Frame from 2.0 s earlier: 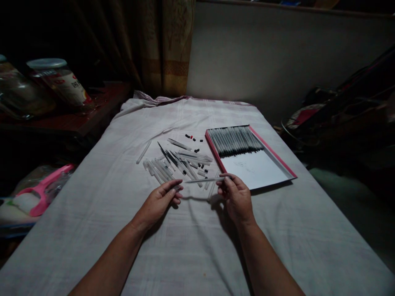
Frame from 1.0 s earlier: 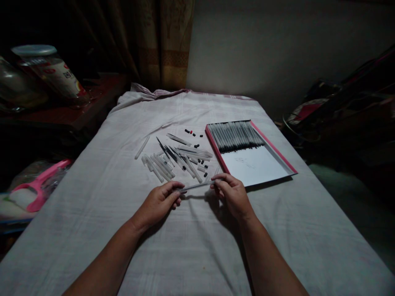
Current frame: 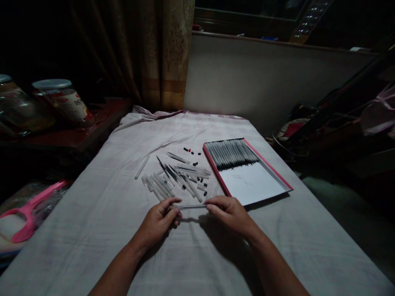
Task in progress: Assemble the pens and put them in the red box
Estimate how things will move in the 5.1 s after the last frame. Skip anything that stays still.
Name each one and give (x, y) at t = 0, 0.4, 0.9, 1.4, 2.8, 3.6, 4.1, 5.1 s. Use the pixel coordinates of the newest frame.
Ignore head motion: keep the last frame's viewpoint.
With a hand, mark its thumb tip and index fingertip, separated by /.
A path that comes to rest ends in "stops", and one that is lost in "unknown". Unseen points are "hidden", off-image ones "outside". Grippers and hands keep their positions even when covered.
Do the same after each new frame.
translucent pen: (193, 206) (229, 153) hidden hidden hidden hidden hidden hidden
translucent pen barrel: (215, 193) (215, 193) (215, 193) (212, 202) (168, 193) (170, 195) (170, 195) (168, 191)
left hand: (179, 207)/(178, 202) (166, 195)/(169, 190) (167, 194)/(168, 190) (170, 199)/(171, 193) (162, 198)/(166, 192) (164, 199)/(169, 193) (164, 199)/(168, 194) (161, 197)/(165, 192)
right hand: (208, 202)/(204, 205) (227, 150)/(227, 151) (216, 176)/(216, 177) (215, 201)/(211, 195) (213, 192)/(209, 186) (203, 193)/(205, 192) (210, 192)/(208, 193) (222, 183)/(222, 187)

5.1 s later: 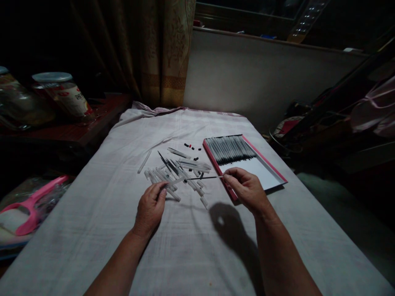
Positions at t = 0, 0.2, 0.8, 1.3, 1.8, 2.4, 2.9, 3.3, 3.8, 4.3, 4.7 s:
translucent pen barrel: (173, 183) (175, 184) (173, 183) (175, 186) (175, 184) (182, 190) (186, 192) (186, 192) stops
small black pen tip: hidden hidden hidden hidden hidden (203, 185) (200, 190) (199, 191) stops
left hand: (164, 190)/(168, 185) (165, 190)/(169, 185) (163, 190)/(167, 184) (168, 192)/(172, 186) (168, 191)/(171, 185) (174, 196)/(178, 190) (176, 199)/(181, 191) stops
right hand: (224, 175)/(224, 179) (220, 176)/(220, 180) (222, 173)/(222, 177) (203, 182)/(197, 174) (203, 191)/(199, 190) (204, 189)/(201, 186) (200, 191)/(195, 188) (201, 192)/(196, 194) (202, 193)/(199, 197) stops

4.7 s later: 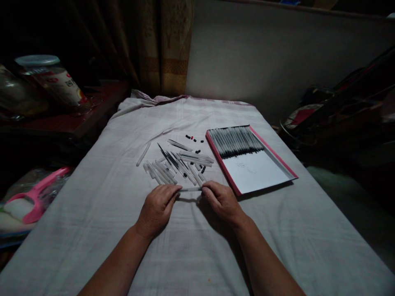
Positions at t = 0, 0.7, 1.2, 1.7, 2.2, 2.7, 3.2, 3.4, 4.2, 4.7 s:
translucent pen barrel: (188, 189) (193, 190) (230, 169) (229, 170) (220, 180) (205, 185) (194, 195) (191, 196) (231, 140) hidden
left hand: (177, 194)/(182, 189) (180, 196)/(186, 190) (199, 177)/(202, 175) (203, 176)/(203, 175) (192, 181)/(189, 179) (191, 189)/(189, 186) (185, 198)/(186, 198) (185, 198)/(186, 198) (170, 181)/(173, 175) (170, 181)/(172, 175)
right hand: (204, 190)/(200, 192) (205, 189)/(206, 200) (246, 170)/(243, 172) (244, 171)/(241, 172) (236, 175)/(234, 178) (220, 181)/(218, 184) (204, 197)/(200, 204) (202, 198)/(198, 206) (229, 138)/(228, 141) (228, 147)/(223, 148)

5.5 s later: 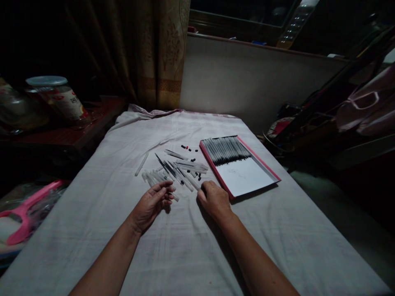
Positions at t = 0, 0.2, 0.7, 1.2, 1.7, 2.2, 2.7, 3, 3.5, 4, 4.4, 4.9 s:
translucent pen barrel: (194, 183) (191, 186) (173, 189) (171, 186) (171, 188) (172, 190) (172, 190) (171, 190) (174, 191) (177, 192) stops
left hand: (168, 190)/(170, 184) (168, 189)/(168, 183) (170, 195)/(171, 192) (167, 193)/(170, 187) (166, 192)/(170, 185) (167, 194)/(172, 186) (169, 195)/(172, 187) (168, 194)/(170, 189) (171, 196)/(174, 190) (173, 197)/(175, 191) stops
right hand: (202, 190)/(203, 191) (204, 187)/(204, 190) (194, 184)/(192, 185) (199, 179)/(197, 179) (216, 175)/(215, 174) (214, 176)/(213, 176) (201, 183)/(195, 178) (185, 186)/(180, 183) (189, 188)/(188, 186) (196, 187)/(195, 186) (195, 190)/(192, 185) (190, 191)/(193, 190)

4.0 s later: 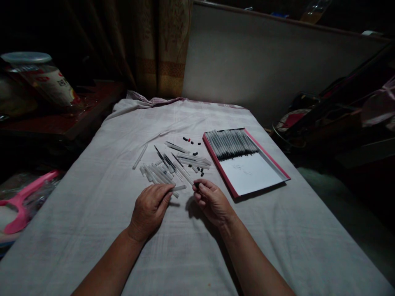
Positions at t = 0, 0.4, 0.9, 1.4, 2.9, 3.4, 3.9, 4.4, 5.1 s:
translucent pen barrel: (176, 189) (177, 189) (178, 190) (181, 193) (181, 193) (181, 193) (182, 193) (187, 192) (197, 180)
small black pen tip: (196, 184) (193, 183) (191, 188) (189, 192) (190, 191) (189, 192) (189, 192) hidden hidden
left hand: (171, 194)/(174, 187) (171, 194)/(175, 188) (173, 196)/(176, 189) (175, 198)/(178, 191) (175, 198)/(179, 192) (175, 198)/(179, 192) (176, 198)/(178, 192) (181, 198)/(184, 192) (183, 178)/(181, 172)
right hand: (198, 185)/(196, 183) (196, 188)/(193, 182) (190, 188)/(194, 187) (189, 193)/(192, 197) (194, 195)/(190, 193) (194, 195)/(190, 194) (192, 195)/(189, 194) (196, 189)/(194, 197) (211, 178)/(206, 180)

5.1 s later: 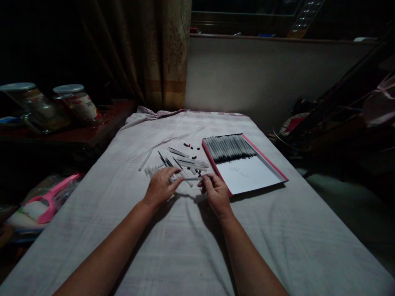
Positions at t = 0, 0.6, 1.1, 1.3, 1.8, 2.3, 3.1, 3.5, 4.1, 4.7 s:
translucent pen barrel: (192, 178) (204, 173) (193, 179) (192, 181) (186, 190) (182, 195) (231, 147) hidden hidden hidden
translucent pen cap: hidden (173, 168) (175, 180) (176, 182) (175, 190) (174, 194) hidden hidden hidden hidden
translucent pen barrel: hidden hidden hidden hidden hidden hidden hidden hidden (192, 165) (166, 182)
left hand: (181, 177)/(180, 173) (174, 171)/(172, 171) (174, 183)/(175, 180) (174, 185)/(175, 181) (171, 192)/(174, 188) (170, 197)/(175, 194) (162, 181)/(163, 176) (162, 182)/(163, 177) (163, 184)/(165, 180) (165, 191)/(170, 182)
right hand: (204, 176)/(201, 178) (220, 170)/(215, 173) (212, 173)/(209, 177) (209, 174)/(206, 179) (196, 191)/(194, 193) (192, 196)/(190, 204) (228, 145)/(229, 147) (222, 148)/(222, 148) (200, 169)/(202, 171) (189, 184)/(185, 182)

